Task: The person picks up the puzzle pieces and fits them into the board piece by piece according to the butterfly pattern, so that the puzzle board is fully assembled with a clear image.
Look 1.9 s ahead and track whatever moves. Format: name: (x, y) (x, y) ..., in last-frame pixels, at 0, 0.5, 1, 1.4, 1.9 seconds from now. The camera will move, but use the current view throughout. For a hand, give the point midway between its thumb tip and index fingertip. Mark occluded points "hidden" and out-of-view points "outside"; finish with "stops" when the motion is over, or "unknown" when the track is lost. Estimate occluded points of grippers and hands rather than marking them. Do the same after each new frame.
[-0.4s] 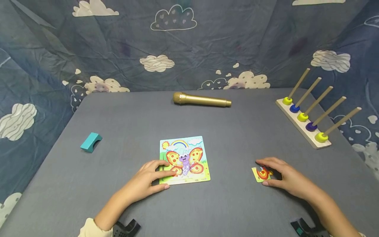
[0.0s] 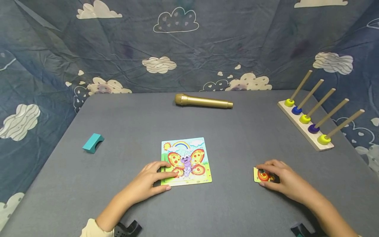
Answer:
butterfly wing puzzle piece: (263, 174) (225, 170) (203, 172) (203, 172) (200, 172)
left hand: (180, 180) (182, 181) (186, 181) (186, 180) (189, 183)
right hand: (261, 176) (225, 172) (205, 173) (206, 172) (202, 173)

